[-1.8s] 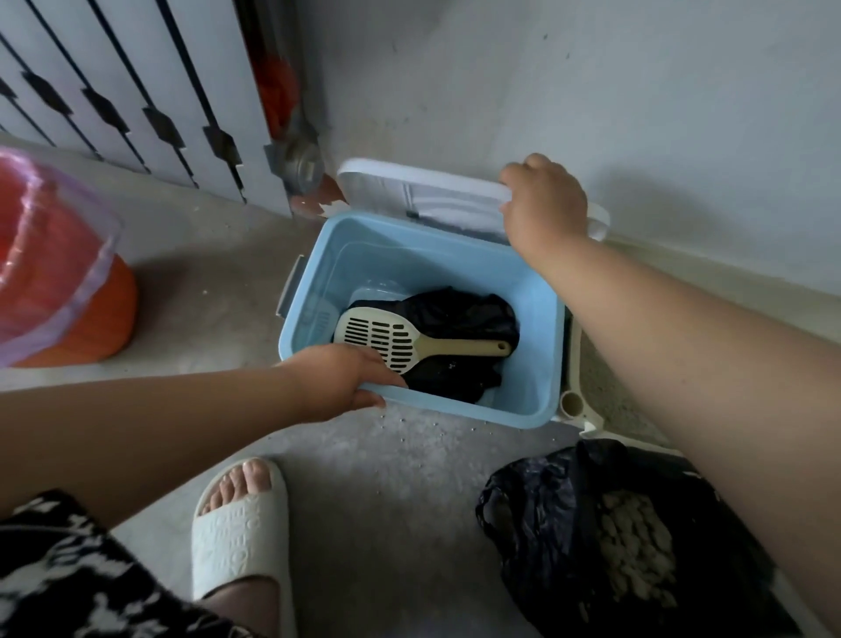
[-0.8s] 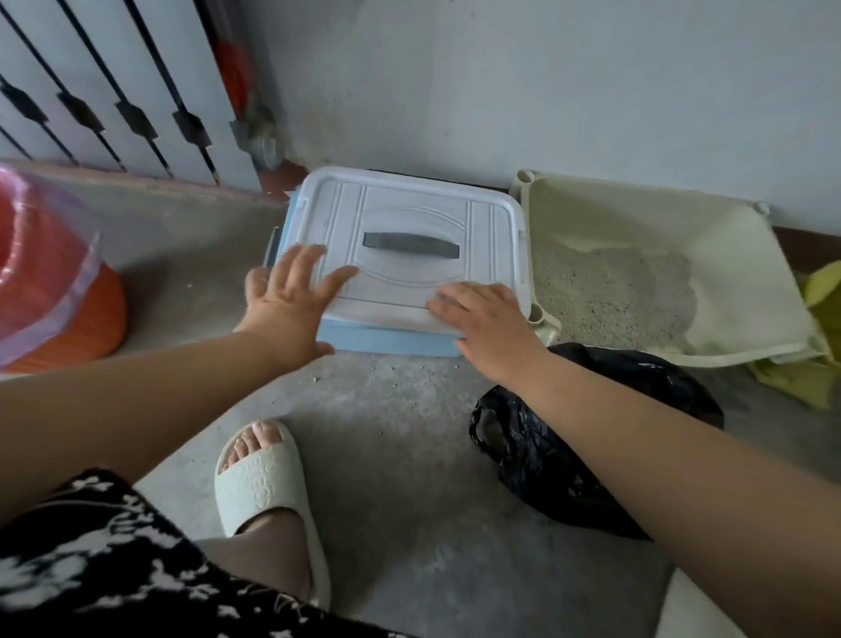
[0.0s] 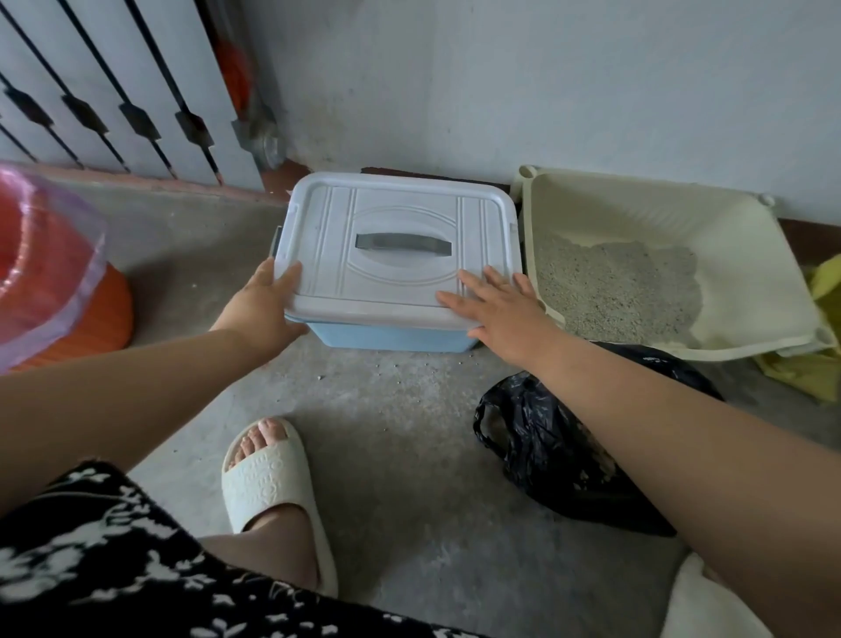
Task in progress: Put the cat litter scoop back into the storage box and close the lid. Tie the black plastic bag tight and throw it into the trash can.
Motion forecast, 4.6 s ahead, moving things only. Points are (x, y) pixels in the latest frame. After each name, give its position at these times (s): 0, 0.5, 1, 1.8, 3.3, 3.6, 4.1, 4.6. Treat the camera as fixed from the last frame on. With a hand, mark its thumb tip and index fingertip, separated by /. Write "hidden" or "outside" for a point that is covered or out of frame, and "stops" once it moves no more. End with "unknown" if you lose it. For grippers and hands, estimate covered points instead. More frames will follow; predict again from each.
black plastic bag of litter clumps: (568, 454) (568, 454) (568, 454) (568, 454) (607, 465) (604, 478) (660, 425) (762, 413)
left hand: (311, 324)/(296, 258) (293, 325)/(291, 259) (289, 281)/(294, 264) (515, 313)/(525, 298) (592, 476)/(560, 425) (584, 502)/(558, 479) (668, 332)/(639, 323) (780, 195)/(726, 219)
right hand: (475, 324)/(439, 285) (497, 328)/(442, 273) (482, 295)/(492, 280) (597, 327)/(596, 282) (704, 438)/(701, 401) (698, 498)/(675, 471) (780, 337)/(780, 324) outside

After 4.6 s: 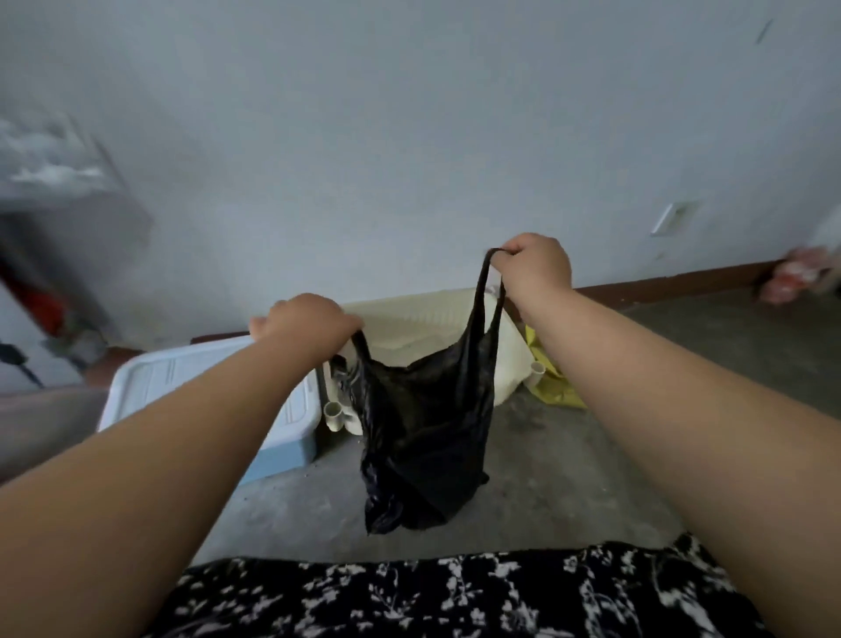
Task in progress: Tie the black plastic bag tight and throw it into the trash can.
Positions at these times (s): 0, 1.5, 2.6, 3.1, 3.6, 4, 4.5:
black plastic bag of litter clumps: (423, 434) (418, 467) (418, 464) (423, 489) (426, 481) (418, 485) (416, 492)
left hand: (352, 318)/(339, 334) (380, 341)/(395, 365) (373, 395)/(375, 396) (339, 459)/(348, 467) (381, 416)/(394, 418) (422, 411)/(417, 408) (397, 395)/(399, 409)
right hand: (494, 250)/(492, 256) (443, 395)/(433, 391) (449, 365)/(451, 383) (478, 404)/(480, 415) (458, 379)/(461, 392) (384, 376)/(389, 388) (406, 432)/(403, 430)

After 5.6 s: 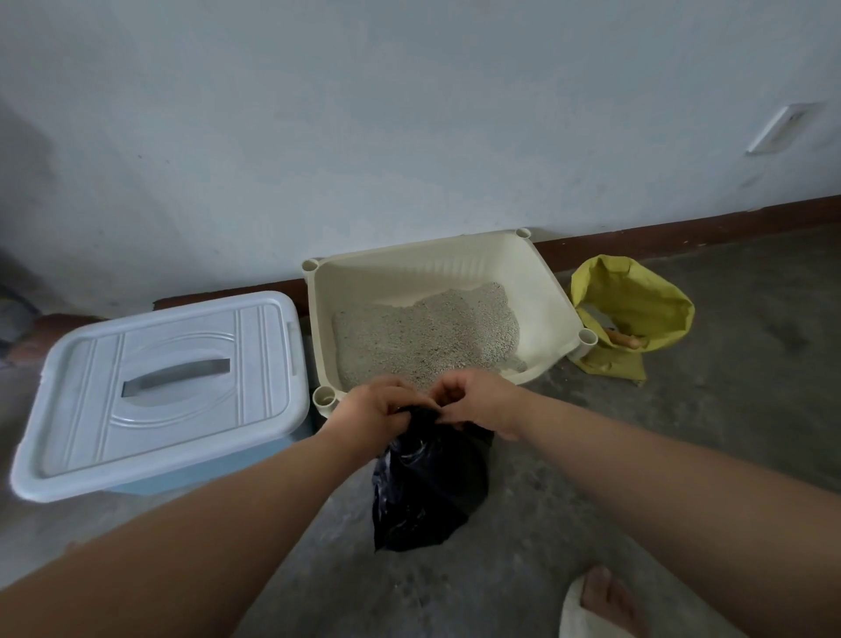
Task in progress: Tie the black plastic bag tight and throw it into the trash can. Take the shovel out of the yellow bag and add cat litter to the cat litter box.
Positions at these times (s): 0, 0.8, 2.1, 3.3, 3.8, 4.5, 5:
black plastic bag of litter clumps: (430, 480) (431, 479) (80, 326) outside outside outside hidden
left hand: (410, 419)/(441, 404) (408, 412)/(421, 399) outside outside outside outside/(17, 359) (374, 347)/(376, 340)
right hand: (434, 422)/(429, 408) (446, 468)/(446, 433) outside outside outside (30, 316)/(94, 271) (429, 307)/(439, 275)

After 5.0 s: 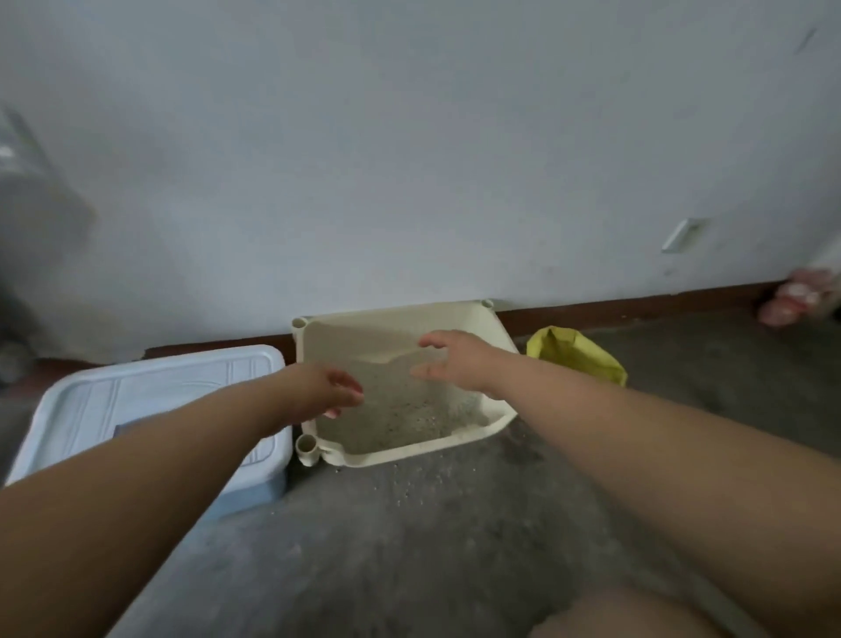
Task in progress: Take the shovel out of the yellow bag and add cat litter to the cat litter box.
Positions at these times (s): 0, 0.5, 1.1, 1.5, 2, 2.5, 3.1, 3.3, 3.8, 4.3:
yellow cat litter bag: (576, 358) (576, 358) (576, 358) (576, 358) (578, 369) (596, 343) (554, 334) (494, 370) (428, 485) (435, 515)
blue shovel with wooden handle: hidden hidden (559, 397) (559, 397) (559, 397) (599, 359) (540, 348) (474, 384) (413, 486) (414, 515)
left hand: (364, 398)/(365, 393) (470, 418)/(463, 412) (558, 379)/(541, 368) (564, 352)/(558, 345) (561, 355)/(555, 346) (568, 312)/(551, 308) (522, 301)/(534, 313) (456, 338)/(459, 352) (389, 482)/(378, 502) (400, 506)/(391, 528)
right hand: (409, 368)/(418, 340) (527, 384)/(521, 349) (603, 382)/(623, 362) (594, 375)/(619, 389) (614, 379)/(611, 378) (644, 322)/(632, 325) (599, 279)/(586, 298) (532, 327)/(523, 339) (455, 423)/(457, 425) (460, 464)/(468, 462)

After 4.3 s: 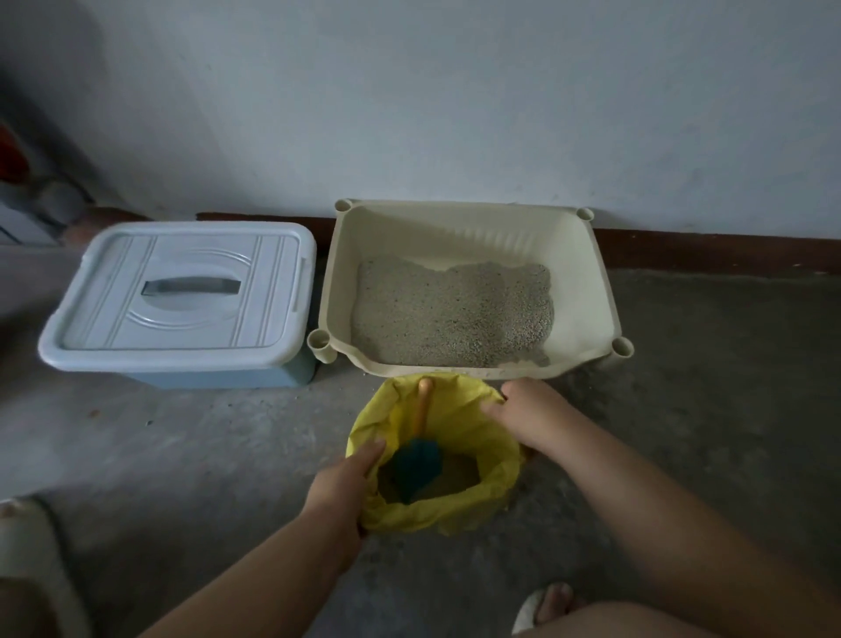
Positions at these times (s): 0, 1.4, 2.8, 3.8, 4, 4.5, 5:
yellow cat litter bag: (434, 454) (421, 488) (424, 466) (435, 474) (452, 483) (414, 452) (408, 447)
blue shovel with wooden handle: (419, 443) (440, 470) (551, 333) (476, 476) (469, 468) (452, 449) (464, 423)
left hand: (391, 434)/(380, 453) (392, 405)/(389, 408) (373, 385)/(376, 387) (407, 404)/(413, 416) (468, 454)/(494, 466) (381, 382)/(400, 389) (363, 361)/(375, 371)
right hand: (482, 405)/(496, 404) (453, 464)/(483, 467) (564, 357)/(559, 364) (506, 473)/(504, 466) (499, 481)/(497, 482) (470, 448)/(475, 455) (488, 420)/(485, 419)

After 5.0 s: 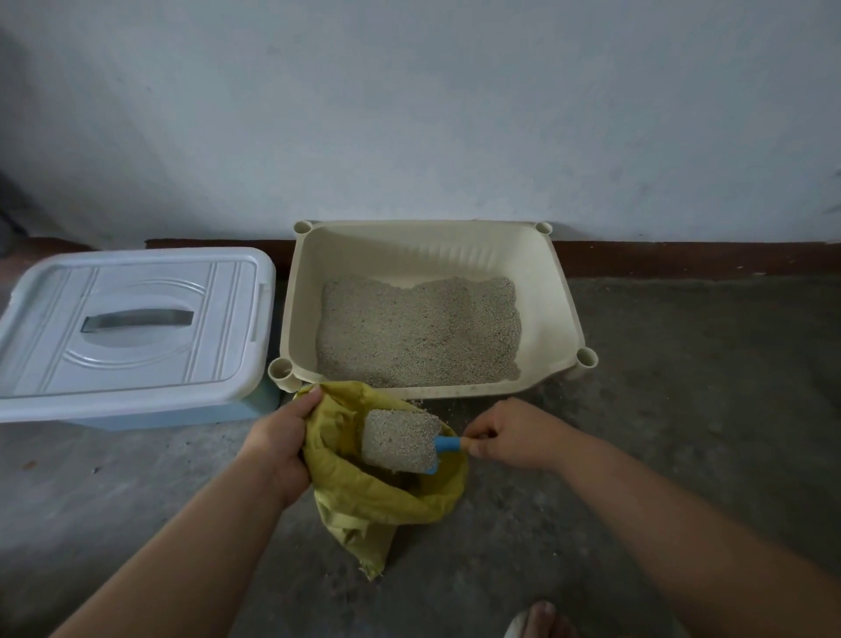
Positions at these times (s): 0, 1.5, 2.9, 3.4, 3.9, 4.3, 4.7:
yellow cat litter bag: (378, 476) (376, 477) (390, 465) (365, 461) (368, 448) (372, 446) (367, 454)
blue shovel with wooden handle: (436, 445) (423, 443) (427, 469) (427, 419) (434, 285) (438, 252) (429, 335)
left hand: (327, 390)/(342, 399) (356, 416)/(341, 418) (365, 405)/(369, 400) (326, 391)/(317, 382) (333, 393)/(326, 379) (334, 402)/(331, 377) (325, 420)/(331, 387)
right hand: (459, 441)/(457, 440) (441, 430)/(457, 432) (444, 468)/(448, 469) (466, 415)/(454, 412) (463, 293)/(458, 291) (469, 268)/(461, 262) (465, 340)/(467, 340)

